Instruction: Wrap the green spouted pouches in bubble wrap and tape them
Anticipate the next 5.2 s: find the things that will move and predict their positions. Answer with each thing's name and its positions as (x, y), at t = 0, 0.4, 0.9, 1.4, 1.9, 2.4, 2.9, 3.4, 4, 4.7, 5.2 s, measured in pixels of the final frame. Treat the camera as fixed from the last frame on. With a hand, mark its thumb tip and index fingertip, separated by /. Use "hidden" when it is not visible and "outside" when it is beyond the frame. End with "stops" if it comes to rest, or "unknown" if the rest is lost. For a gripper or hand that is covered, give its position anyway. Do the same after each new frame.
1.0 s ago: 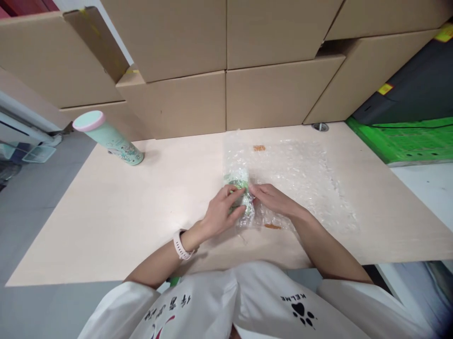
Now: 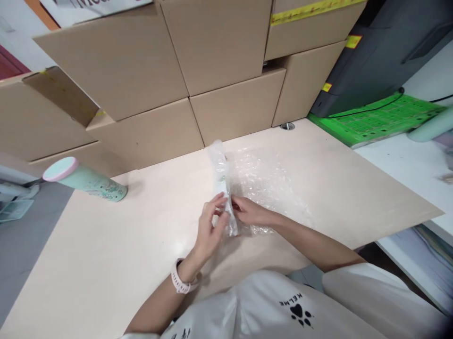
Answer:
green spouted pouch: (226, 204) (230, 197) (229, 200) (238, 200) (239, 201) (236, 200) (230, 219) (234, 204) (225, 195) (227, 196) (226, 179)
clear bubble wrap sheet: (255, 188) (251, 186) (246, 188) (247, 191) (244, 191) (239, 190) (224, 203) (237, 206) (226, 198) (227, 200) (224, 174)
left hand: (226, 212)/(226, 198) (242, 218)/(246, 206) (224, 200)/(217, 186) (251, 218)/(255, 205) (250, 218)/(254, 209) (246, 218)/(250, 215) (221, 193)/(221, 184) (230, 198)/(221, 175) (227, 195)/(216, 173) (225, 196)/(217, 178) (219, 193)/(205, 173)
right hand: (229, 212)/(224, 212) (250, 195)/(250, 200) (238, 204)/(235, 203) (264, 185)/(273, 193) (260, 196)/(256, 196) (246, 193)/(254, 193) (231, 209)/(230, 195) (238, 192)/(244, 182) (229, 204)/(225, 180) (232, 199)/(230, 180) (232, 195)/(247, 161)

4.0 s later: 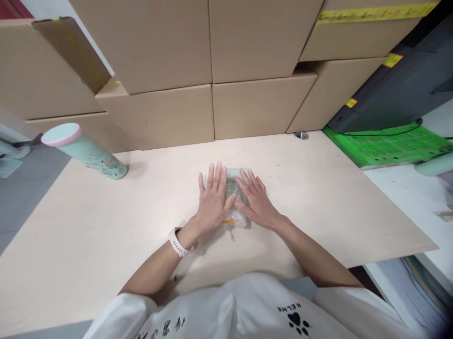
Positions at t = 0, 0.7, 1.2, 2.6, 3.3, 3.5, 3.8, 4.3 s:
green spouted pouch: (231, 192) (232, 194) (236, 177) (226, 190) (215, 197) stops
clear bubble wrap sheet: (232, 196) (232, 198) (236, 171) (245, 179) (249, 181) (254, 181) (255, 180) (247, 183)
left hand: (233, 192)/(226, 168) (231, 193)/(224, 173) (227, 189)/(216, 166) (247, 224)/(245, 208) (200, 207)/(199, 198) (207, 212)/(209, 202) (197, 202)/(202, 195) (179, 206)/(173, 187)
right hand: (234, 203)/(233, 177) (238, 197)/(238, 178) (240, 194)/(261, 162) (256, 193)/(247, 192) (277, 189)/(268, 186) (255, 189)/(248, 188) (213, 219)/(200, 212) (222, 203)/(227, 179)

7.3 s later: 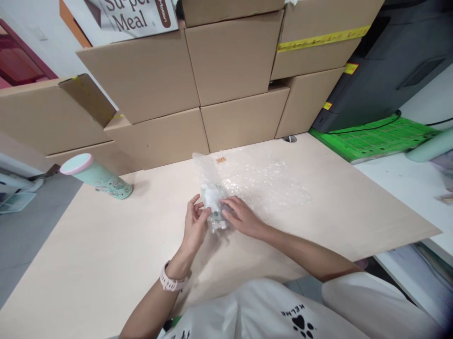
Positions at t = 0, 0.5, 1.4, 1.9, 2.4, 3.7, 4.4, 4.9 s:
green spouted pouch: (214, 204) (227, 199) (240, 200) (244, 193) (245, 196) (240, 195) (244, 192) (241, 195)
clear bubble wrap sheet: (249, 186) (246, 185) (252, 183) (246, 183) (249, 185) (235, 181) (245, 197) (241, 198)
left hand: (210, 207)/(202, 196) (234, 222)/(243, 208) (243, 219)/(237, 196) (254, 219)/(263, 203) (256, 221)/(265, 209) (258, 221)/(260, 222) (237, 190)/(234, 175) (238, 195)/(232, 173)
right hand: (224, 212)/(219, 202) (242, 211)/(243, 216) (245, 211)/(241, 210) (264, 206)/(261, 209) (269, 193)/(279, 199) (244, 199)/(247, 194) (250, 193)/(253, 185) (244, 195)/(239, 179)

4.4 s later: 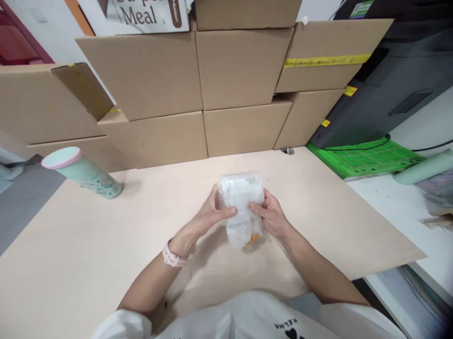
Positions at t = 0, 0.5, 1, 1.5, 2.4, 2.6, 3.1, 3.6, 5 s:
green spouted pouch: (241, 202) (237, 204) (235, 205) (235, 201) (228, 215) (231, 210) (216, 209) (215, 201) (203, 207)
clear bubble wrap sheet: (241, 208) (237, 208) (235, 209) (235, 205) (245, 195) (246, 193) (257, 187) (257, 193) (254, 195)
left hand: (235, 202)/(232, 185) (234, 204)/(229, 182) (236, 209)/(234, 190) (227, 203)/(220, 182) (218, 197)/(210, 180) (244, 220)/(242, 209) (198, 197)/(201, 195) (229, 219)/(225, 209) (185, 210)/(181, 202)
right hand: (248, 205)/(250, 196) (240, 206)/(236, 188) (237, 207)/(232, 192) (239, 204)/(252, 181) (265, 188)/(267, 176) (266, 189)/(266, 177) (309, 175)/(319, 164) (244, 213)/(236, 217) (207, 203)/(209, 200)

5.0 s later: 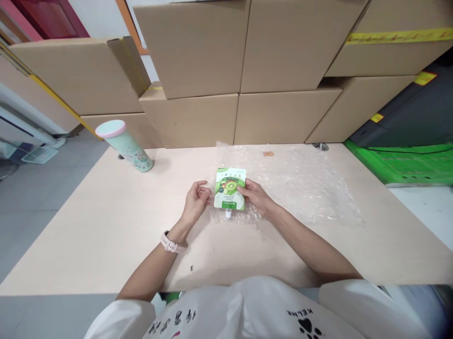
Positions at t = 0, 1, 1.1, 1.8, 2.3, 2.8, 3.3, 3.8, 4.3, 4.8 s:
green spouted pouch: (230, 189) (230, 195) (230, 194) (231, 196) (231, 202) (242, 200) (246, 202) (246, 196) (252, 192) (253, 195)
clear bubble wrap sheet: (283, 185) (284, 184) (285, 184) (270, 187) (270, 189) (266, 187) (264, 185) (260, 181) (248, 184) (251, 186)
left hand: (212, 191)/(207, 183) (217, 199)/(212, 194) (221, 200)/(215, 199) (240, 219)/(245, 204) (223, 199)/(220, 191) (244, 224)/(247, 203) (250, 227)/(254, 206) (248, 221)/(238, 195) (262, 224)/(268, 206) (265, 224)/(267, 211)
right hand: (234, 187)/(235, 184) (235, 198)/(232, 195) (236, 198)/(233, 195) (250, 194)/(249, 199) (240, 204)/(236, 196) (240, 205)/(234, 203) (262, 200)/(257, 202) (254, 202)/(251, 199) (268, 202)/(266, 205) (274, 198)/(280, 202)

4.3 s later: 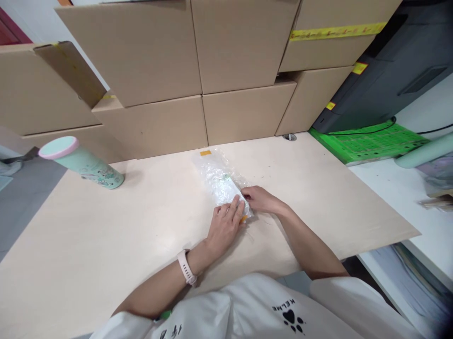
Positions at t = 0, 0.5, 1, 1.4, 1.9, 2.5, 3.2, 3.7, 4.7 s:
green spouted pouch: (229, 193) (230, 195) (230, 197) (230, 209) (223, 202) (224, 198) (226, 198) (224, 200) (218, 207)
clear bubble wrap sheet: (224, 186) (227, 187) (225, 186) (223, 191) (226, 209) (225, 202) (227, 201) (226, 205) (232, 190)
left hand: (242, 222)/(245, 203) (245, 222)/(245, 208) (246, 223)/(246, 212) (236, 210)/(237, 202) (197, 184)/(214, 174) (222, 195)/(205, 173) (239, 217)/(224, 184) (207, 188)/(203, 201) (221, 194)/(218, 182)
right hand: (246, 200)/(244, 203) (250, 195)/(256, 198) (242, 197)/(243, 194) (230, 202)/(234, 196) (235, 204)/(237, 196) (229, 194)/(229, 176) (222, 205)/(221, 183) (238, 182)/(239, 179) (240, 184)/(235, 180)

